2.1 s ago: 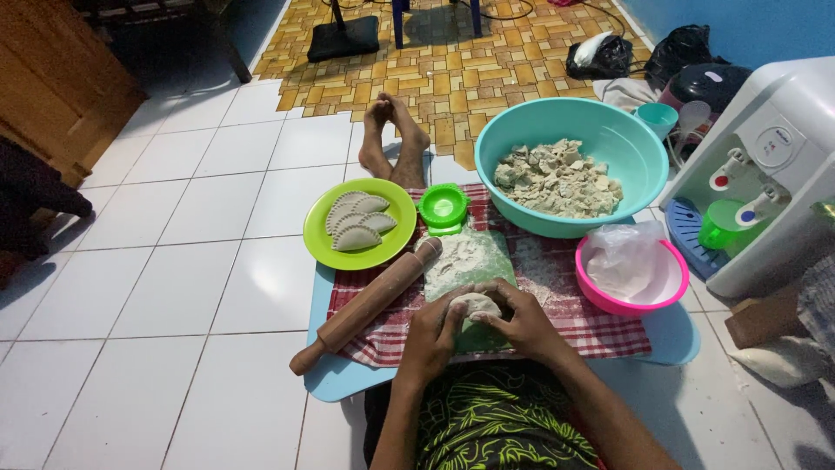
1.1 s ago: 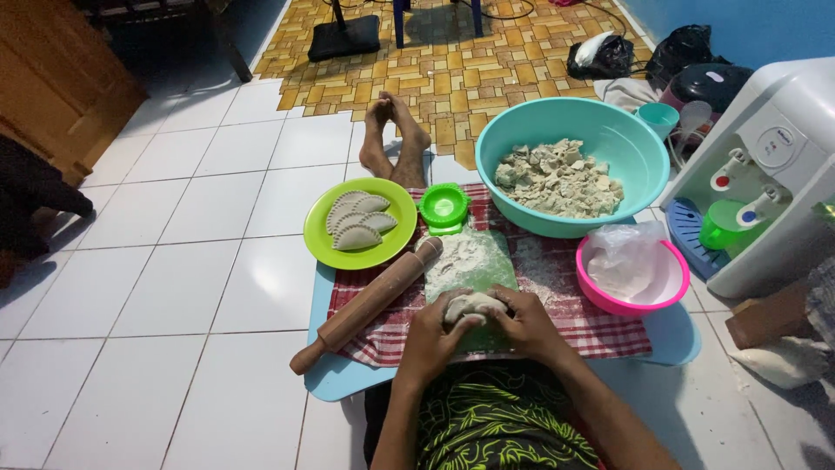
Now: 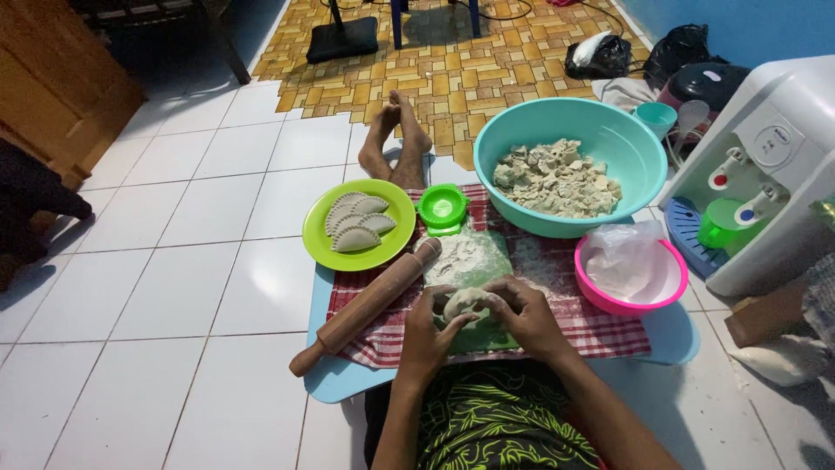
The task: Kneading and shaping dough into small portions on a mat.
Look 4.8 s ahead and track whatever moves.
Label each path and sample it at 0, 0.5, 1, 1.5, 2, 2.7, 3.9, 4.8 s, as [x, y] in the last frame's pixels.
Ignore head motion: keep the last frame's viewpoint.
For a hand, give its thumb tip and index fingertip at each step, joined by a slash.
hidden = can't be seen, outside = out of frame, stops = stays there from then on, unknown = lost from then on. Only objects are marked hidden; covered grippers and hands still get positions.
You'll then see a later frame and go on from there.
small lump of white dough: [467, 303] [460, 286] [464, 277] [465, 301] [468, 315] [469, 305] stops
left hand: [477, 318]/[454, 288] [455, 298]/[443, 278] [462, 302]/[460, 283] [480, 316]/[453, 277] [489, 341]/[465, 281] [471, 319]/[464, 289] [468, 313]/[462, 303] [479, 317]/[468, 289]
right hand: [488, 296]/[480, 291] [481, 301]/[479, 280] [482, 307]/[481, 273] [473, 329]/[468, 291] [480, 326]/[466, 304] [488, 308]/[470, 282] [483, 310]/[478, 305] [488, 301]/[473, 303]

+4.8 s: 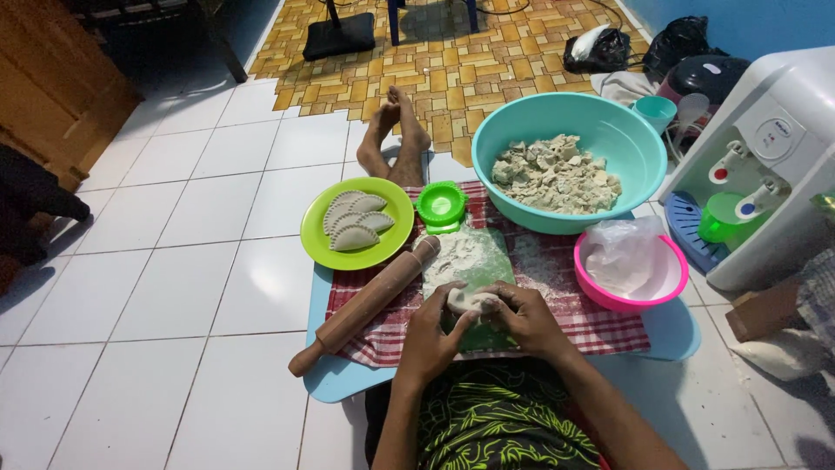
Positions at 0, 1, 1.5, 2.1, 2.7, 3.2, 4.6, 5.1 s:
small lump of white dough: [470, 302] [471, 307] [447, 309] [446, 292] [459, 307] [466, 311] [467, 325] [480, 332]
left hand: [478, 315]/[468, 287] [476, 318]/[466, 300] [455, 318]/[449, 302] [454, 299]/[440, 291] [464, 316]/[453, 308] [470, 317]/[460, 309] [467, 332]/[460, 322] [475, 334]/[468, 331]
right hand: [488, 299]/[473, 301] [485, 298]/[485, 316] [535, 272]/[494, 259] [528, 316]/[487, 308] outside outside [474, 412]/[436, 392] [487, 344]/[476, 318]

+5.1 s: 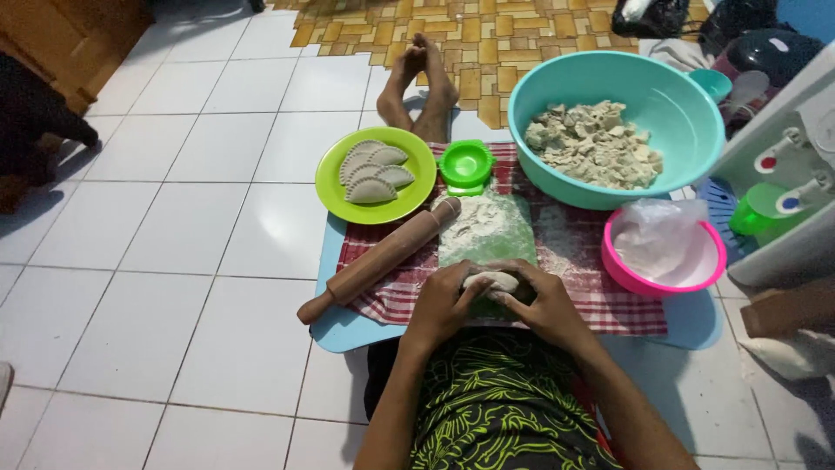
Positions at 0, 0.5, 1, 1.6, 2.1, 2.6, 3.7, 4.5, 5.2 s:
small lump of white dough: [491, 281] [498, 264] [491, 268] [489, 259] [487, 265] [487, 265] [485, 263] [489, 254] [487, 263]
left hand: [487, 283]/[478, 279] [494, 285]/[481, 249] [487, 281]/[483, 264] [492, 287]/[479, 239] [480, 269]/[479, 265] [482, 272]/[484, 248] [487, 272]/[481, 263] [494, 279]/[481, 246] [492, 279]/[484, 260]
right hand: [497, 293]/[488, 266] [504, 264]/[499, 250] [503, 271]/[499, 254] [503, 266]/[497, 250] [498, 272]/[493, 260] [497, 272]/[487, 262] [499, 283]/[490, 263] [509, 263]/[512, 239] [499, 273]/[494, 245]

